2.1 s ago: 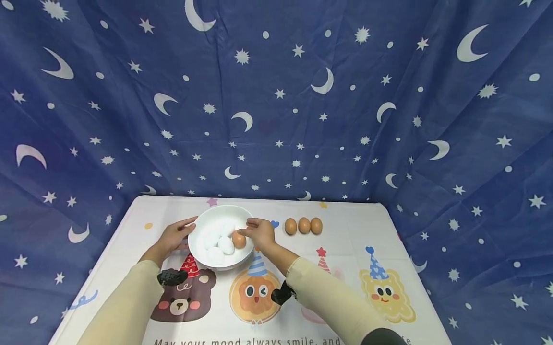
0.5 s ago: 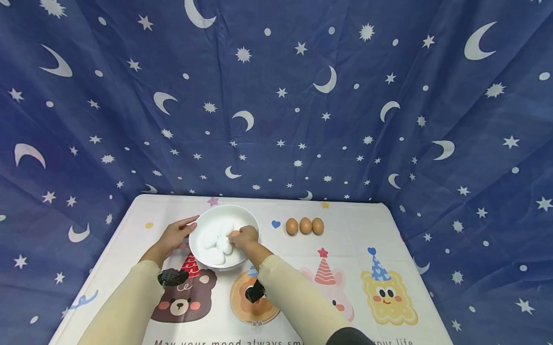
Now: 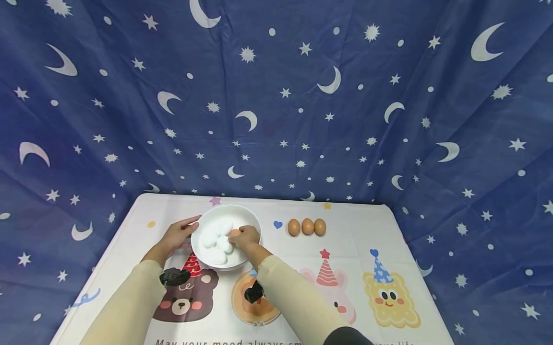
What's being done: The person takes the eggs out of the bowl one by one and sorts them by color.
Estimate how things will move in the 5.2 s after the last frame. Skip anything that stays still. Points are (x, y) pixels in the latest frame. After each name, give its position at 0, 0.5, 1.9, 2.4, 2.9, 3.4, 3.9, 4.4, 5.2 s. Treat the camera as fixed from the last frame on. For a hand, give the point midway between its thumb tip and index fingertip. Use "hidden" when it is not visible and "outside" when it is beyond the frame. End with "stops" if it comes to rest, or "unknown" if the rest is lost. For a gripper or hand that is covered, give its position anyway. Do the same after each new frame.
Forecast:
brown egg: (235, 234) (235, 233) (234, 232) (234, 229) (238, 229) (249, 226) (263, 224) (282, 220) (323, 216)
right hand: (234, 233) (233, 233) (233, 233) (233, 229) (237, 229) (246, 226) (260, 223) (280, 219) (322, 214)

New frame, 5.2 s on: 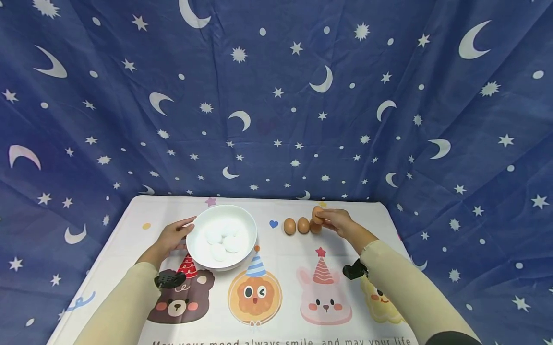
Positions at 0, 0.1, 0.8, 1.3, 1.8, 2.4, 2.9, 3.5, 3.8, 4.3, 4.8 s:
brown egg: (318, 215) (321, 215) (332, 222) (329, 225) stops
right hand: (317, 213) (321, 213) (331, 219) (330, 223) (329, 222) (328, 223) (329, 223) (326, 206) (298, 203) (247, 212) (233, 218)

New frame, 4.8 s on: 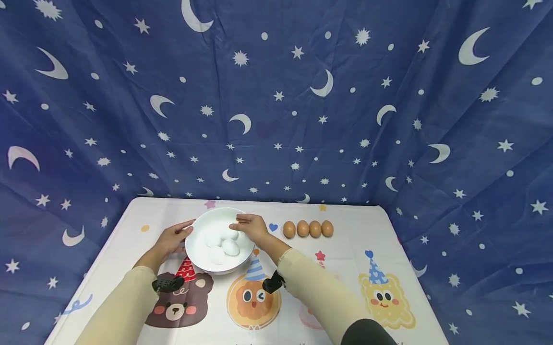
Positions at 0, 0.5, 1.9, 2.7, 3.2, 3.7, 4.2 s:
right hand: (232, 221) (227, 225) (225, 231) stops

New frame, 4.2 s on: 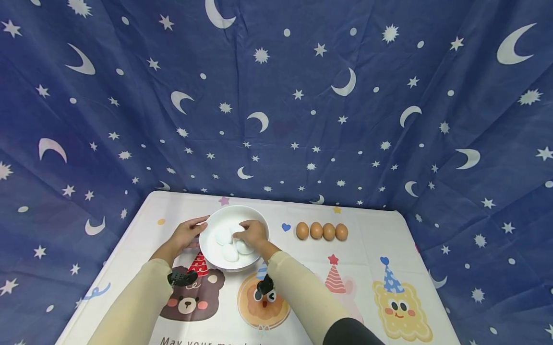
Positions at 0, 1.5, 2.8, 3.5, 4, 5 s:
white egg: (239, 230) (253, 230) (299, 247) stops
right hand: (236, 230) (252, 229) (297, 245) (300, 249) stops

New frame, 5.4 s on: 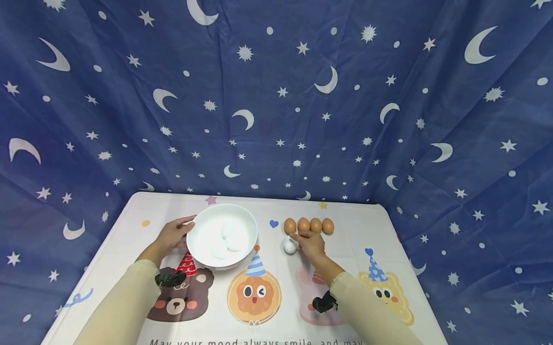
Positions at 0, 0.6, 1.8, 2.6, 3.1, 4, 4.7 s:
right hand: (293, 234) (255, 213) (227, 225) (226, 227) (225, 227) (224, 224) (235, 227)

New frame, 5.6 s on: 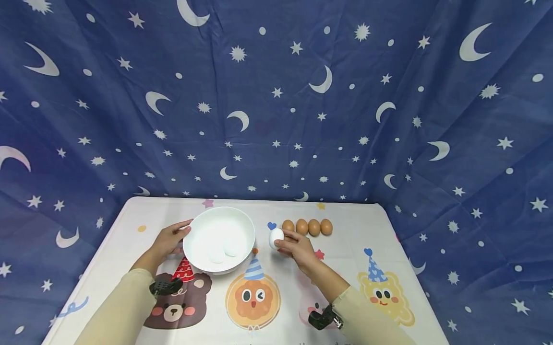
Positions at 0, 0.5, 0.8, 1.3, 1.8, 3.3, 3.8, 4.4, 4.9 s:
white egg: (276, 239) (298, 243) (306, 247) stops
right hand: (276, 236) (298, 240) (305, 243) (305, 246) (303, 244) (304, 242) (291, 222) (242, 226) (230, 236)

